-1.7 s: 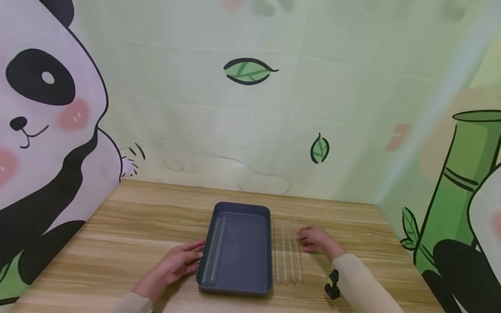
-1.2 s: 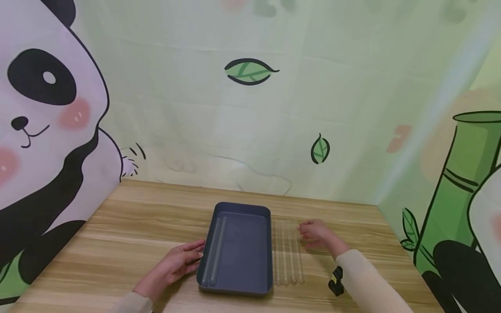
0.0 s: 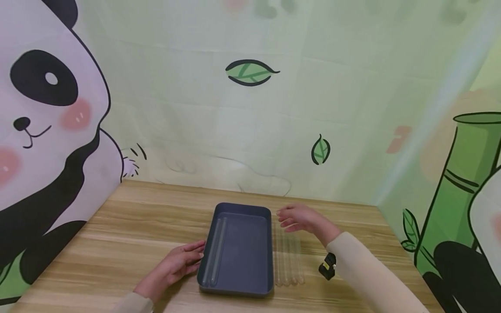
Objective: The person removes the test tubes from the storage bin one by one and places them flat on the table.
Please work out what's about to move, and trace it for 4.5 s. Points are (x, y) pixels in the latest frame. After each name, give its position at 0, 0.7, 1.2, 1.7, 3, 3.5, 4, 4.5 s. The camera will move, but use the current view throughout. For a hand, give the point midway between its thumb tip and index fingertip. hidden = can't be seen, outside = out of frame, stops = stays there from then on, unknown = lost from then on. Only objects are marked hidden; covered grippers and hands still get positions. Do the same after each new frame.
right hand: (273, 209) (252, 209) (244, 213) (234, 217) (223, 224) (222, 226) stops

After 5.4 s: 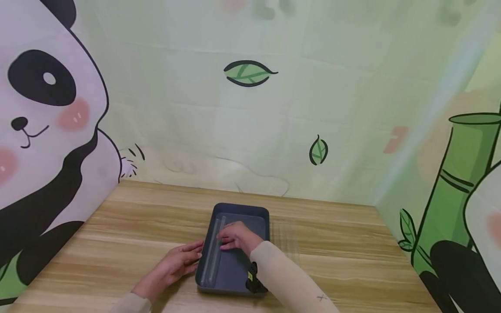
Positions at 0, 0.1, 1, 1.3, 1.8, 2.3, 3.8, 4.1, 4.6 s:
clear glass test tube: (217, 250) (217, 250) (222, 241) (229, 238) (237, 238) (249, 241) (313, 240) (317, 240) (320, 237)
right hand: (220, 227) (220, 227) (223, 219) (228, 215) (236, 212) (246, 213) (300, 216) (304, 217) (306, 215)

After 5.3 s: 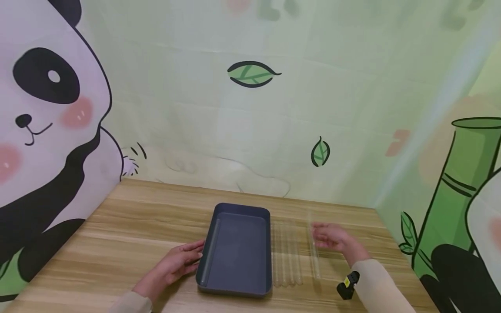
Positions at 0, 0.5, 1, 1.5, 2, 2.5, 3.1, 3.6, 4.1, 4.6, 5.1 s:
clear glass test tube: (314, 244) (310, 252) (308, 253) (307, 253) (305, 253) stops
right hand: (305, 224) (301, 227) (299, 229) (299, 230) (297, 230) (296, 230) (297, 229) (301, 219) (289, 203) (265, 200) (252, 199)

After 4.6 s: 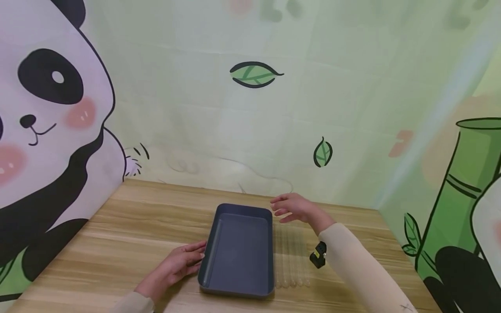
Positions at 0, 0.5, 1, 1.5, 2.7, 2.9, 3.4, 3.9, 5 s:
clear glass test tube: (213, 253) (213, 253) (213, 253) (213, 253) (213, 253) (213, 253) (213, 253) (212, 253) (220, 245)
right hand: (267, 201) (254, 200) (237, 211) (229, 221) (219, 227) (218, 228) (216, 228) (212, 229) (221, 222)

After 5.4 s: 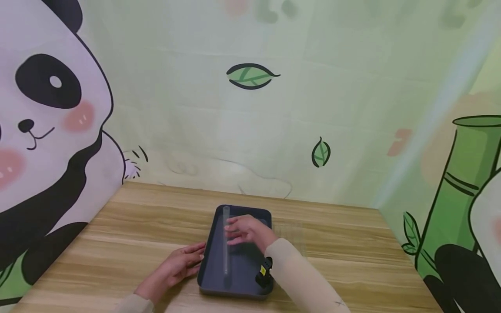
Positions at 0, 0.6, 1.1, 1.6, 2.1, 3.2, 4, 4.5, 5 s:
clear glass test tube: (226, 240) (239, 239) (257, 243) (268, 244) (280, 248) (312, 250) stops
right hand: (225, 220) (237, 216) (253, 218) (264, 221) (276, 225) (303, 228) (303, 230) stops

